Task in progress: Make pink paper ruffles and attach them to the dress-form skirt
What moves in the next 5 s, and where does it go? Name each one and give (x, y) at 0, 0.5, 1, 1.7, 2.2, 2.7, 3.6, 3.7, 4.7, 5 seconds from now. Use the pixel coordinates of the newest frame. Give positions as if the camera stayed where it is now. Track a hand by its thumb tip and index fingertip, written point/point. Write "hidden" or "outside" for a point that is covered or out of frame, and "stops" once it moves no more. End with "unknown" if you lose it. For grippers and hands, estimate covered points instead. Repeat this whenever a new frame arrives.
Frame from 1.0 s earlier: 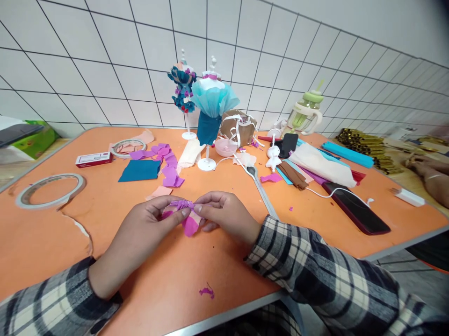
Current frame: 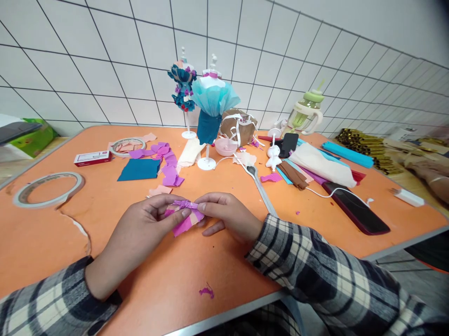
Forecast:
pink, peach and purple pleated paper ruffle: (185, 216) (200, 199) (188, 203) (192, 218) (193, 229) (193, 231) (190, 232) (189, 232) (187, 243) (186, 234)
left hand: (190, 208)/(188, 206) (179, 219)/(191, 230) (191, 218)/(197, 210) (191, 227)/(193, 208) (191, 237)/(192, 215) (189, 240)/(194, 215) (191, 238)/(196, 198) (191, 237)/(196, 197) (185, 246)/(202, 203) (187, 242)/(204, 204)
right hand: (192, 208)/(191, 210) (206, 204)/(202, 205) (200, 219)/(197, 227) (198, 224)/(200, 212) (200, 217)/(198, 217) (199, 220)/(204, 221) (190, 226)/(196, 224) (190, 233)/(194, 224) (196, 229)/(199, 229) (190, 285)/(176, 248)

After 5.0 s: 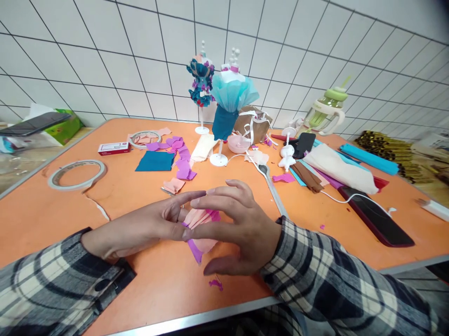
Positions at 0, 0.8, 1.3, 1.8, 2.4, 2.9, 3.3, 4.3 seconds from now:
pink, peach and purple pleated paper ruffle: (199, 226) (215, 206) (211, 210) (217, 217) (205, 220) (207, 217) (207, 218) (207, 227)
left hand: (201, 233)/(217, 198) (206, 212)/(199, 192) (202, 210)/(202, 213) (207, 214)/(208, 217) (202, 211)/(199, 219) (203, 212)/(199, 218) (205, 213)/(203, 221) (204, 213)/(199, 223)
right hand: (203, 273)/(191, 238) (216, 209)/(214, 209) (209, 212)/(207, 187) (204, 211)/(207, 210) (204, 215)/(208, 219) (197, 215)/(206, 215) (202, 214)/(207, 214) (209, 208)/(204, 202)

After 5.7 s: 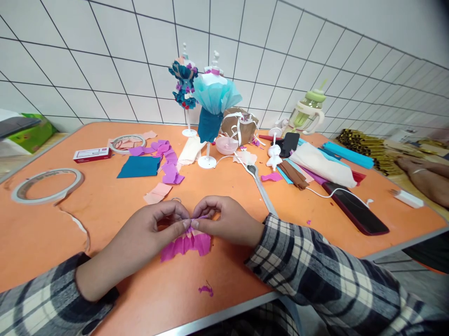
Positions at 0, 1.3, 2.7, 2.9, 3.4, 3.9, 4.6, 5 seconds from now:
pink, peach and purple pleated paper ruffle: (189, 239) (192, 230) (186, 243) (189, 230) (191, 223) (181, 230) (192, 226) (194, 233)
left hand: (191, 222)/(186, 230) (189, 217)/(185, 226) (188, 225)/(195, 229) (191, 226)/(192, 215) (188, 215)/(185, 221) (188, 209)/(184, 205) (194, 215)/(181, 208) (192, 217)/(180, 213)
right hand: (183, 231)/(194, 220) (190, 221)/(194, 213) (195, 227)/(195, 225) (195, 226)/(195, 223) (197, 210)/(191, 207) (193, 222)/(191, 214) (189, 219)/(190, 217) (196, 220)/(196, 219)

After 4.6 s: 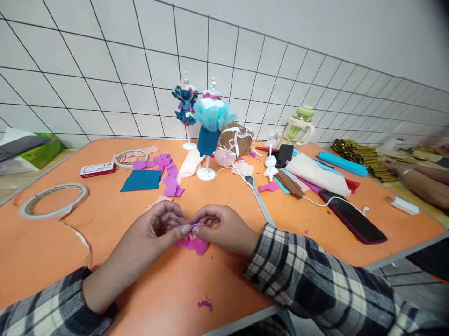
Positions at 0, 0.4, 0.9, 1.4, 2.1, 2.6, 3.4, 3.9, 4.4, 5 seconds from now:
pink, peach and purple pleated paper ruffle: (192, 238) (194, 245) (189, 240) (186, 241) (187, 243) (188, 244) (182, 237) (182, 234) (185, 231) (195, 245)
left hand: (194, 227)/(182, 220) (192, 229)/(181, 225) (194, 227)/(187, 233) (193, 227)/(189, 229) (195, 228)/(192, 235) (194, 230)/(195, 230) (188, 223)/(185, 226) (188, 220)/(185, 218) (192, 223)/(185, 209) (190, 225)/(188, 210)
right hand: (190, 230)/(190, 229) (196, 231)/(196, 230) (191, 232)/(189, 220) (191, 231)/(194, 231) (193, 232)/(195, 230) (193, 229)/(196, 228) (188, 236)/(184, 221) (194, 222)/(192, 215) (180, 244)/(182, 223) (183, 237)/(184, 236)

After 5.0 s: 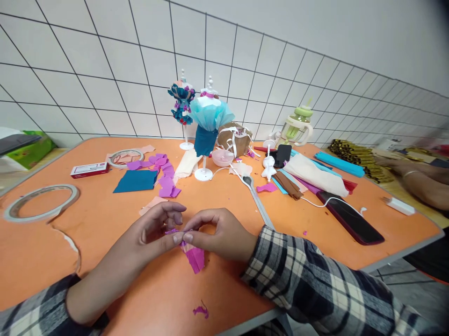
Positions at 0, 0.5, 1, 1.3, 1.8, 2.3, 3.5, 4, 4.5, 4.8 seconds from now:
pink, peach and purple pleated paper ruffle: (190, 249) (186, 223) (182, 214) (181, 212) (180, 211) (182, 216) (183, 222) (196, 242) (197, 238) (202, 232)
left hand: (185, 228)/(183, 212) (178, 219)/(173, 227) (190, 231)/(194, 231) (188, 229)/(194, 223) (178, 228)/(187, 220) (185, 234)/(191, 232) (185, 239)/(190, 239) unknown
right hand: (177, 241)/(179, 240) (191, 223)/(190, 223) (195, 224)/(198, 233) (193, 226)/(195, 236) (196, 218)/(200, 187) (196, 221)/(193, 225) (191, 234)/(186, 238) (187, 247)/(182, 234) (192, 256)/(183, 235) (193, 248)/(191, 237)

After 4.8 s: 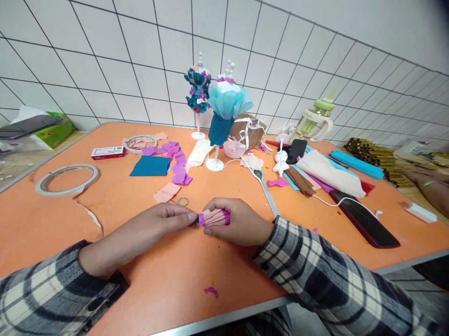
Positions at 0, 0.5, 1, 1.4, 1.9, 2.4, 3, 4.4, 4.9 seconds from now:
pink, peach and purple pleated paper ruffle: (214, 218) (219, 203) (215, 215) (211, 225) (204, 198) (209, 194) (204, 226) (197, 234) (197, 234)
left hand: (201, 217)/(202, 230) (201, 216)/(206, 208) (205, 226)/(200, 227) (198, 229)/(200, 237) (192, 206)/(201, 206) (186, 201)/(203, 204) (208, 220)/(203, 212) (200, 217)/(199, 226) (202, 219)/(203, 227)
right hand: (205, 232)/(203, 222) (206, 215)/(211, 202) (203, 224)/(205, 219) (201, 226)/(201, 209) (205, 220)/(203, 208) (214, 202)/(212, 203) (210, 212)/(209, 212) (203, 218)/(205, 220) (199, 222)/(205, 221)

